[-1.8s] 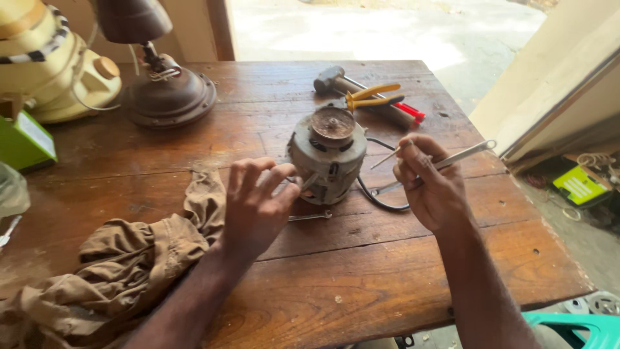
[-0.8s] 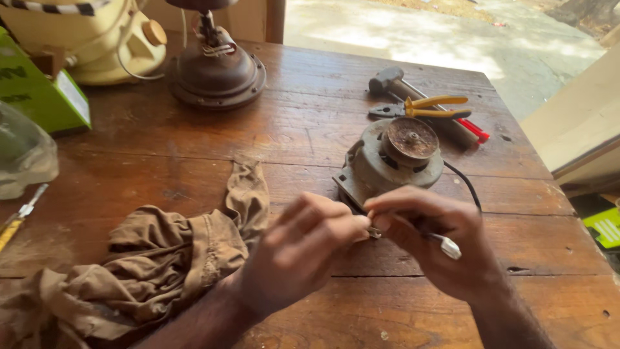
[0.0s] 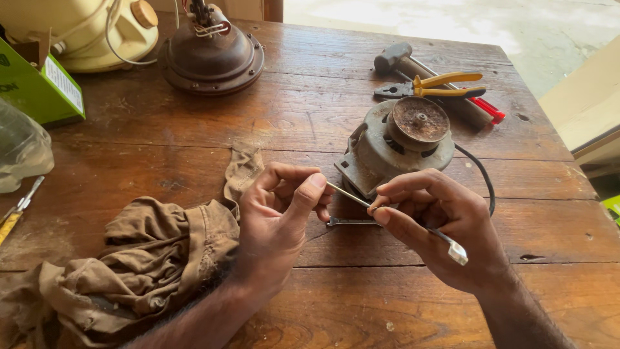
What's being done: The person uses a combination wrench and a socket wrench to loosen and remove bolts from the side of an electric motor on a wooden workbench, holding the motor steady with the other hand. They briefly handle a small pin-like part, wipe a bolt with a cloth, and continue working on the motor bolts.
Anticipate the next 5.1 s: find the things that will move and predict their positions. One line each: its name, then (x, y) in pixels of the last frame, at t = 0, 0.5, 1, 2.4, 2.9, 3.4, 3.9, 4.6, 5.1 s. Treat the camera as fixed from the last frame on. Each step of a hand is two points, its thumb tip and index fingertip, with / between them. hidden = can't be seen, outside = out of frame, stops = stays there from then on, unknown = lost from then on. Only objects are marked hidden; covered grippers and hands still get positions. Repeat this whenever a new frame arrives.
long silver ring wrench: (431, 232) (429, 231) (428, 233) (430, 233) (430, 231) (426, 235) (423, 234) stops
right hand: (384, 216)/(386, 194) (383, 216)/(383, 198) (377, 219)/(378, 201) (383, 217)/(388, 198) (386, 213)/(396, 187) (380, 212)/(392, 185) (376, 211)/(386, 181) (375, 215)/(380, 187) (376, 214)/(378, 189)

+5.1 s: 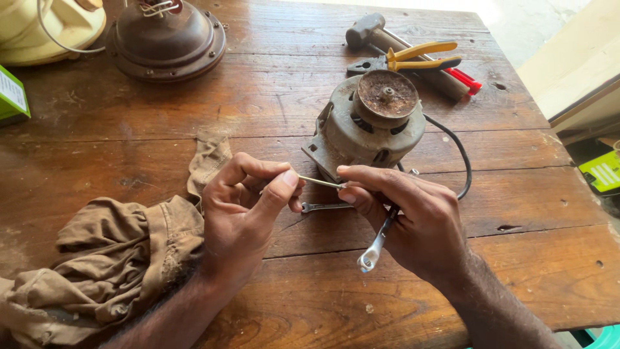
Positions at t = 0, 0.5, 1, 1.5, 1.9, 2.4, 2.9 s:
right hand: (346, 198)/(346, 171) (354, 188)/(358, 189) (352, 191)/(356, 197) (355, 193)/(359, 197) (349, 194)/(353, 190) (342, 197)/(346, 185) (342, 196)/(349, 190)

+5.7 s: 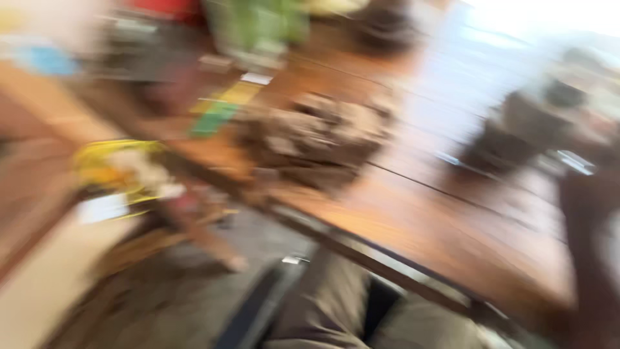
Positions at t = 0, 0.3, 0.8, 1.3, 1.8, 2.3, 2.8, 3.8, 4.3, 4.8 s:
grey electric motor with rusty pulley: (528, 121) (528, 121) (528, 121) (528, 121) (528, 121) (536, 118) (528, 122) (542, 114) stops
long silver ring wrench: (577, 163) outside (547, 177) (389, 180) outside outside outside outside outside outside
brown cloth: (320, 136) (320, 136) (345, 138) (339, 166) (324, 144) stops
left hand: (198, 67)/(173, 7) (364, 146)/(371, 97) (354, 94)/(346, 106) (349, 131)/(337, 128) (483, 102)/(457, 102) (476, 101)/(456, 128) (469, 116)/(463, 140) (449, 176)/(444, 168) (457, 166)/(455, 166) (465, 164)/(472, 173)
right hand: (602, 150)/(602, 144) outside (516, 147)/(519, 123) (365, 163)/(369, 141) outside outside/(609, 126) outside/(596, 127) outside outside outside

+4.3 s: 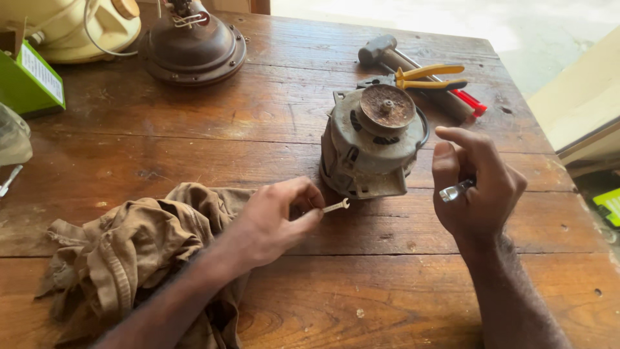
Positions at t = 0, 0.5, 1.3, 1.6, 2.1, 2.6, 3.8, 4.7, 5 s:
long silver ring wrench: (467, 185) (459, 188) (476, 311) outside outside (444, 201) (467, 177) (313, 235) (293, 218)
small combination wrench: (325, 209) (338, 219) (344, 237) (336, 232) (335, 228) (327, 221) (321, 215) hidden hidden
left hand: (318, 217)/(317, 213) (323, 216)/(335, 215) (340, 254)/(348, 202) (338, 250)/(343, 206) (335, 246)/(345, 207) (334, 233)/(335, 202) (326, 194)/(341, 192) (327, 195)/(341, 190) (318, 192)/(326, 197)
right hand: (453, 144)/(446, 136) (436, 146)/(441, 136) (418, 316)/(408, 292) outside outside (416, 166)/(427, 149) (439, 152)/(456, 146) (346, 195)/(331, 196) (334, 191)/(314, 189)

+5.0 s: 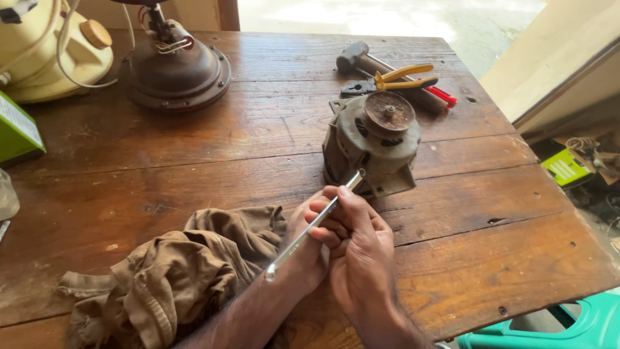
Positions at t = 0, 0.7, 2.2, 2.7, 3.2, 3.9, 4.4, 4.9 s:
long silver ring wrench: (316, 224) (319, 217) (372, 248) (428, 201) (347, 249) (370, 251) (408, 246) (323, 234)
left hand: (329, 196)/(337, 200) (332, 200)/(329, 205) (356, 209)/(356, 200) (352, 209)/(351, 201) (330, 201)/(351, 210) (331, 210)/(342, 213) (342, 217)/(351, 204) (334, 208)/(345, 210)
right hand: (352, 192)/(329, 193) (350, 176)/(326, 178) (378, 216)/(352, 228) (429, 188)/(420, 214) (356, 218)/(350, 226) (364, 204)/(346, 210) (407, 228)/(393, 238) (348, 210)/(337, 208)

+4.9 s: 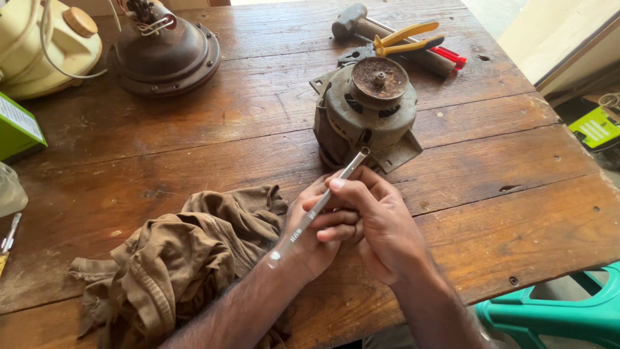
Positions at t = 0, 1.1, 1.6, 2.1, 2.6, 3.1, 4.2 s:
long silver ring wrench: (320, 206) (384, 213) (317, 195) (390, 218) (379, 225) (332, 212) (433, 196)
left hand: (333, 180)/(344, 182) (339, 187)/(352, 174) (332, 178)/(336, 183) (338, 186)/(351, 175) (338, 184)/(350, 173) (340, 178)/(362, 177) (340, 188)/(350, 174)
right hand: (343, 180)/(333, 179) (383, 190)/(363, 199) (342, 162)/(320, 171) (367, 181)/(362, 195) (378, 198)/(359, 202) (350, 175)/(344, 180) (418, 182)/(404, 189)

